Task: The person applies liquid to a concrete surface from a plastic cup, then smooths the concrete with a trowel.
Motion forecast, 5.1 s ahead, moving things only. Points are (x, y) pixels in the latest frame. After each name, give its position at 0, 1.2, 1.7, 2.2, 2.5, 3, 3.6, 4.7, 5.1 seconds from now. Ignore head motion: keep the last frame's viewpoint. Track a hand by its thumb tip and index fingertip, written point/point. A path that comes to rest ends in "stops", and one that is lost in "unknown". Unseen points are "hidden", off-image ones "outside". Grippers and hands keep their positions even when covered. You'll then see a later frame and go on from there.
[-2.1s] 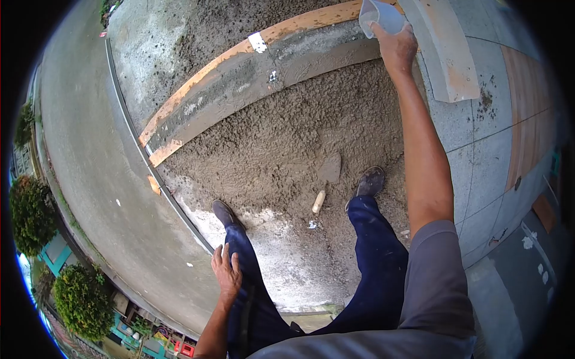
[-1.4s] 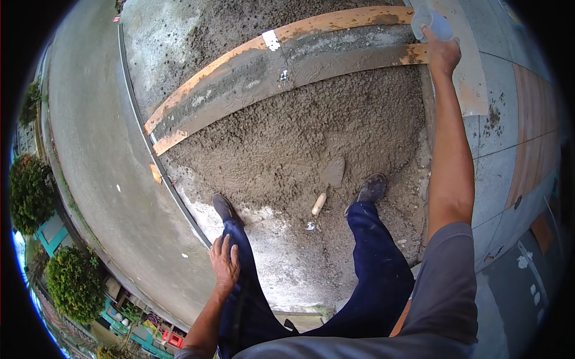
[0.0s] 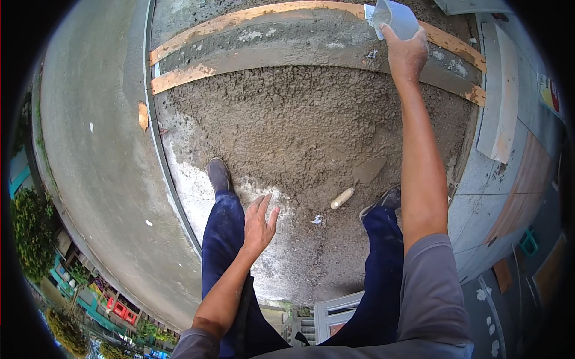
translucent plastic cup: (394, 19) (322, 5) (383, 16) (389, 21) (389, 19) (360, 9) (263, 2) (175, 25) (154, 35)
left hand: (278, 210)/(268, 195) (266, 204)/(257, 188) (269, 204)/(260, 189) (270, 203)/(261, 188) (268, 201)/(259, 186) (264, 199)/(256, 184) (247, 197)/(240, 182) (218, 186)/(213, 171) (208, 182)/(204, 168)
right hand: (376, 25)/(405, 28) (308, 7)/outside (367, 21)/(397, 24) (382, 25)/(410, 32) (375, 24)/(403, 31) (345, 15)/(377, 19) (247, 19)/(283, 5) (164, 43)/(188, 19) (149, 52)/(166, 29)

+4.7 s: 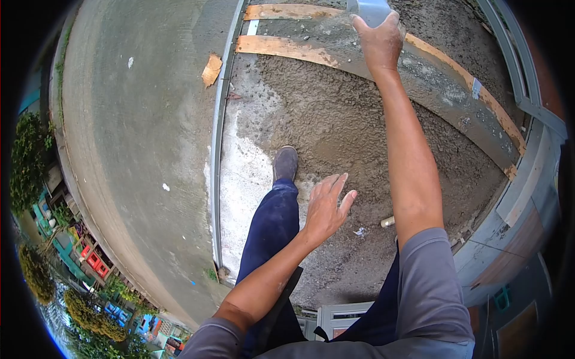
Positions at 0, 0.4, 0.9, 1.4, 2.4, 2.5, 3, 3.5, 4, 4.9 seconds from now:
translucent plastic cup: (370, 11) (338, 1) outside outside (465, 70) (474, 80) (505, 115) (513, 138) (522, 153) (537, 176)
left hand: (353, 194)/(343, 175) (347, 188)/(336, 169) (328, 172)/(317, 154) (325, 168)/(315, 149) (355, 188)/(346, 169) (357, 189)/(347, 170) (369, 194)/(361, 176) (375, 197)/(366, 180) (379, 198)/(369, 182) (397, 225)/(392, 209)
right hand: (350, 18)/(383, 16) (321, 12)/(353, 4) (274, 5)/(281, 3) (276, 4)/outside (453, 73)/(472, 83) (465, 82)/(481, 93) (497, 116)/(507, 127) (511, 140)/(514, 149) (518, 151)/(522, 161) (533, 175)/(535, 187)

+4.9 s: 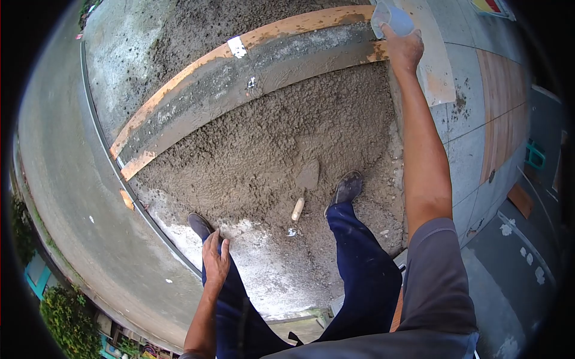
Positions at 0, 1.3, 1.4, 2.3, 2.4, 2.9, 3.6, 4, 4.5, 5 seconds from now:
translucent plastic cup: (391, 20) (410, 26) (391, 22) (152, 99) (140, 108) (105, 154) (109, 154) (117, 156) (131, 261) (148, 287)
left hand: (226, 241)/(217, 230) (231, 242)/(221, 231) (232, 242)/(222, 231) (189, 279)/(181, 269) (182, 282)/(175, 273) (170, 290)/(165, 283) (161, 290)/(157, 284) (140, 279)/(135, 270) (126, 283)/(138, 269) (132, 299)/(145, 280)
right hand: (379, 26)/(410, 32) (393, 27)/(420, 36) (383, 28)/(412, 33) (154, 117)/(166, 83) (141, 129)/(149, 98) (112, 164)/(104, 146) (119, 158)/(103, 146) (116, 169)/(123, 146) (134, 271)/(141, 259) (167, 289)/(172, 274)

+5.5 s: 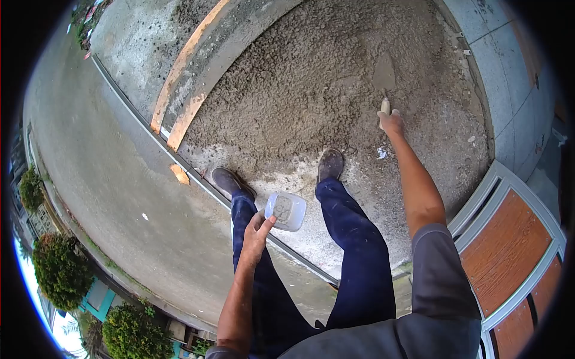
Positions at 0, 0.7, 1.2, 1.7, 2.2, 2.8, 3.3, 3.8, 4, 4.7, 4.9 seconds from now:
translucent plastic cup: (286, 211) (266, 205) (232, 196) (246, 196) (244, 194) (250, 193) (254, 192) (258, 191) (261, 191) (267, 190) (267, 190)
trowel with wooden handle: (385, 83) (236, 104) (167, 125) (184, 106) (177, 110) (181, 102) (205, 72) (191, 83) (204, 69) (210, 58) (207, 62)
left hand: (274, 217)/(273, 211) (263, 209)/(256, 204) (233, 201)/(228, 199) (247, 202)/(241, 201) (245, 200)/(239, 199) (251, 198)/(242, 195) (255, 198)/(245, 193) (260, 197)/(249, 193) (263, 196)/(251, 192) (268, 195)/(256, 192) (268, 194)/(256, 192)
right hand: (379, 111)/(391, 113) (251, 126)/(260, 123) (177, 135)/(183, 128) (192, 118)/(200, 110) (187, 121)/(193, 113) (192, 113)/(198, 102) (212, 87)/(220, 79) (200, 95)/(208, 89) (211, 84)/(219, 77) (220, 71)/(228, 61) (217, 75)/(225, 66)

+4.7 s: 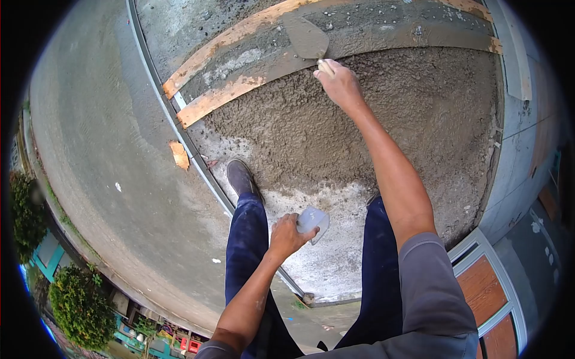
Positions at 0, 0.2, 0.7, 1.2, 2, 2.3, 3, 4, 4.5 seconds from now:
translucent plastic cup: (314, 223) (314, 222) (316, 219) (318, 218) (310, 221) (302, 225) (288, 226) (276, 229) (277, 233)
trowel with wooden handle: (312, 48) (301, 49) (366, 38) (403, 37) (352, 37) (284, 52) (237, 69) (208, 94) (200, 100)
left hand: (317, 230)/(296, 220) (318, 229)/(296, 220) (321, 226)/(298, 215) (322, 224)/(300, 216) (313, 229)/(294, 221) (306, 234)/(288, 224) (292, 237)/(276, 226) (286, 242)/(269, 227) (285, 244)/(271, 230)
right hand: (319, 71)/(326, 63) (308, 72)/(315, 64) (370, 61)/(371, 61) (404, 54)/(404, 55) (353, 51)/(352, 56) (286, 67)/(288, 72) (241, 86)/(247, 89) (208, 112)/(217, 112) (201, 117)/(212, 112)

